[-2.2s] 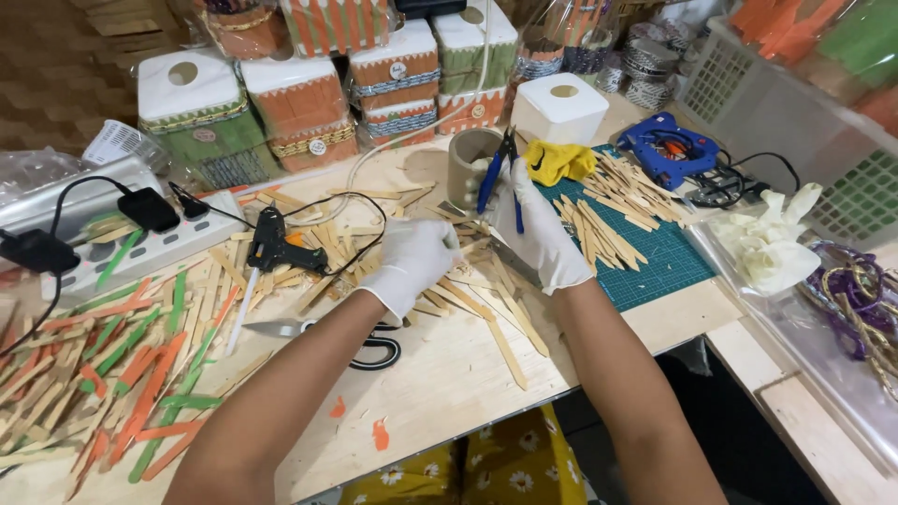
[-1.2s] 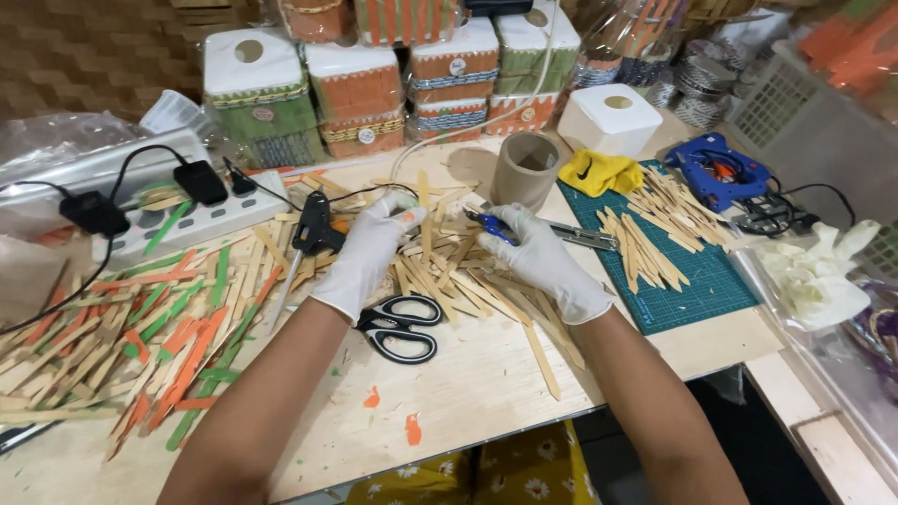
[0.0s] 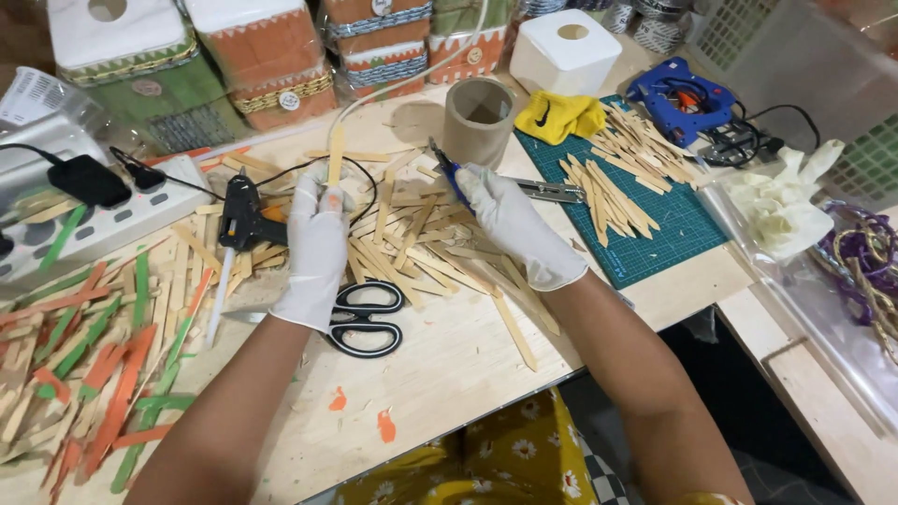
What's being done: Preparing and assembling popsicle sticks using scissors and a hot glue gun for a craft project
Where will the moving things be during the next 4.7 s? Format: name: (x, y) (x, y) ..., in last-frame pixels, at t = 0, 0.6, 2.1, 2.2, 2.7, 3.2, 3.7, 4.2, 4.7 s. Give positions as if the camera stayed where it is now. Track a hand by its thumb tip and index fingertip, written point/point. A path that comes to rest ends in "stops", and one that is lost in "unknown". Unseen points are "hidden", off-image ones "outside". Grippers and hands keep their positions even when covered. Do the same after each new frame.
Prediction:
blue-handled cutting pliers: (452, 174) (447, 178) (424, 205) (425, 205) (429, 206) (419, 208) stops
pointed wooden popsicle stick: (335, 161) (352, 160) (400, 173) (402, 173) (400, 176) (398, 168) stops
left hand: (334, 190)/(341, 180) (355, 191)/(355, 173) (389, 206)/(388, 187) (389, 206)/(388, 187) (390, 204)/(384, 187) (399, 203)/(387, 187) (402, 204)/(388, 187) stops
right hand: (463, 177)/(451, 163) (451, 177)/(446, 180) (425, 205)/(428, 198) (422, 205)/(427, 200) (422, 210)/(426, 199) (424, 205)/(421, 205) (427, 206)/(424, 210) stops

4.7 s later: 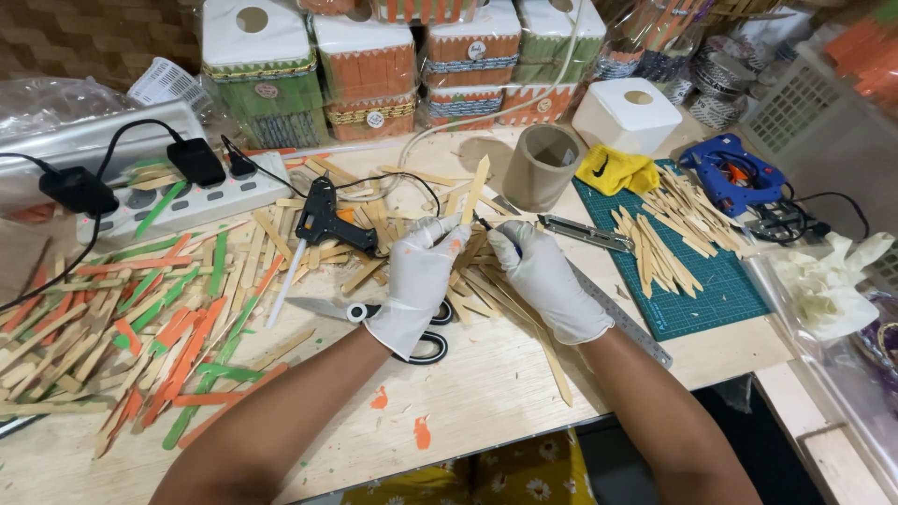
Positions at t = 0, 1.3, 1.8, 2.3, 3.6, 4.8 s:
blue-handled cutting pliers: (490, 230) (497, 234) (493, 245) (532, 241) stops
pointed wooden popsicle stick: (474, 194) (478, 198) (374, 125) (415, 122) (455, 161) (478, 175)
black and white scissors: (384, 321) (384, 321) (384, 321) (403, 323) (505, 194) (493, 230)
left hand: (473, 230)/(457, 213) (472, 233)/(458, 215) (387, 168)/(377, 156) (424, 170)/(413, 154) (454, 199)/(443, 185) (478, 214)/(465, 199)
right hand: (491, 236)/(489, 238) (490, 235)/(490, 233) (487, 259)/(498, 230) (414, 352)/(421, 318) (485, 234)/(491, 224) (487, 287)/(493, 265)

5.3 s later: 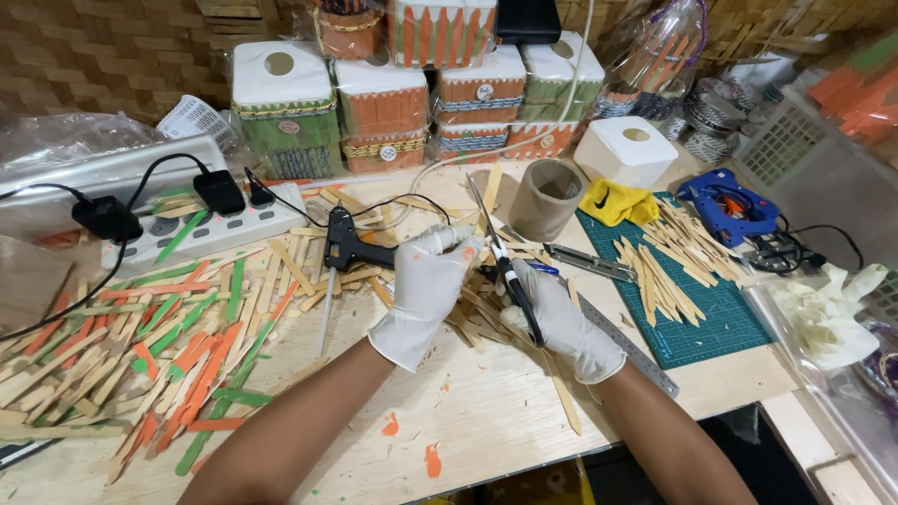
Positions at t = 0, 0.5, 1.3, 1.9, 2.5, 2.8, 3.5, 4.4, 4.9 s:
right hand: (496, 318)/(506, 293) (498, 318)/(505, 293) (497, 317)/(505, 291) (498, 308)/(506, 284) (493, 304)/(506, 291) (499, 297)/(505, 288) (504, 285)/(501, 283) (503, 296)/(502, 291) (505, 298)/(503, 294)

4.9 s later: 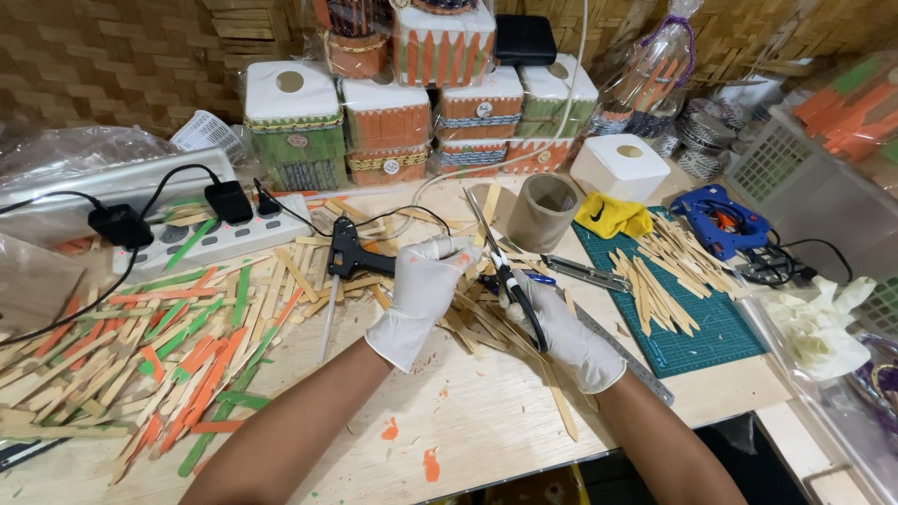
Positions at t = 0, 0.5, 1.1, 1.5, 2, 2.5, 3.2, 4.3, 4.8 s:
pointed wooden popsicle stick: (487, 217) (487, 218) (488, 219) (488, 218) (491, 219) (488, 218) (487, 218) (524, 275) (489, 224)
black and white scissors: (501, 268) (501, 269) (501, 269) (501, 270) (503, 269) (501, 268) (500, 268) (587, 233) (560, 243)
left hand: (482, 252)/(471, 237) (485, 252)/(471, 238) (485, 252)/(474, 238) (486, 253)/(476, 243) (483, 257)/(477, 243) (483, 259)/(476, 245) (486, 256)/(474, 242) (510, 296)/(504, 280) (488, 259)/(474, 246)
right hand: (504, 304)/(502, 301) (495, 309)/(498, 304) (505, 286)/(502, 291) (511, 291)/(502, 288) (505, 291)/(494, 290) (496, 294)/(493, 289) (497, 313)/(500, 299) (527, 258)/(547, 246) (528, 270)/(526, 263)

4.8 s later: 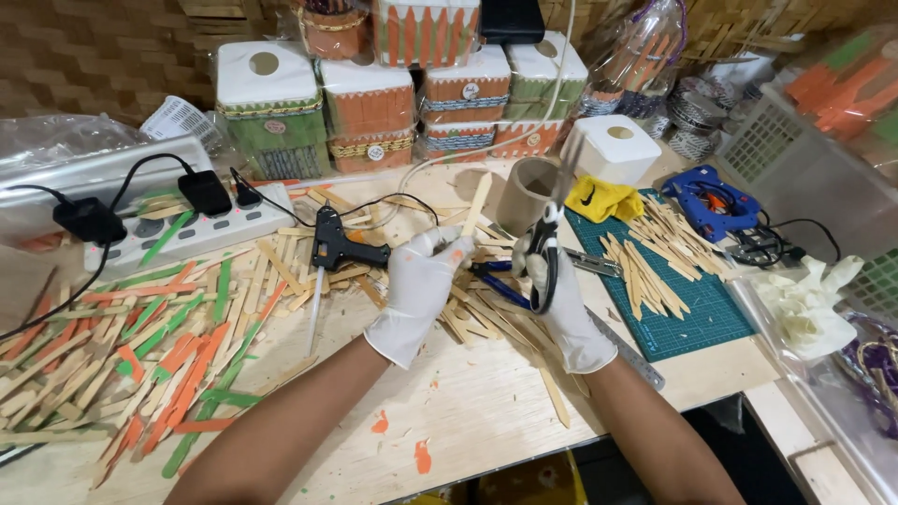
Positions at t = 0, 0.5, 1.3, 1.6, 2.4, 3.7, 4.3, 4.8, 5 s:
black and white scissors: (549, 227) (490, 261) stops
right hand: (516, 256)/(515, 249) (475, 303)/(481, 290) (478, 308)/(481, 282) (478, 306)/(485, 293) (474, 300)/(480, 288) (485, 306)/(486, 300) (485, 299)/(487, 288) stops

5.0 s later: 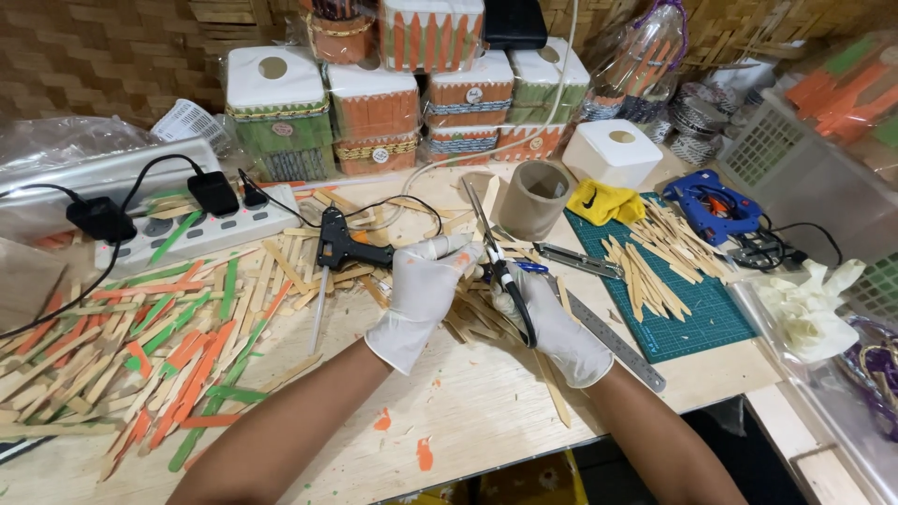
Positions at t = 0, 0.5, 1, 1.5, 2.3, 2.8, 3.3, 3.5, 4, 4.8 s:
pointed wooden popsicle stick: (485, 210) (484, 210) (488, 212) (492, 216) (488, 213) (485, 213) (485, 212) (482, 215) (481, 213) (436, 205)
left hand: (488, 249)/(473, 235) (486, 249)/(472, 234) (485, 249)/(472, 235) (488, 255)/(478, 239) (483, 251)/(471, 236) (483, 255)/(470, 239) (484, 257)/(471, 242) (484, 256)/(470, 242) (485, 256)/(470, 241) (444, 232)/(429, 224)
right hand: (487, 297)/(492, 290) (481, 295)/(489, 292) (489, 286)/(484, 288) (496, 271)/(484, 275) (481, 297)/(481, 287) (482, 303)/(484, 287) (485, 304)/(486, 284) (483, 306)/(487, 282) (477, 304)/(489, 281) (493, 272)/(505, 257)

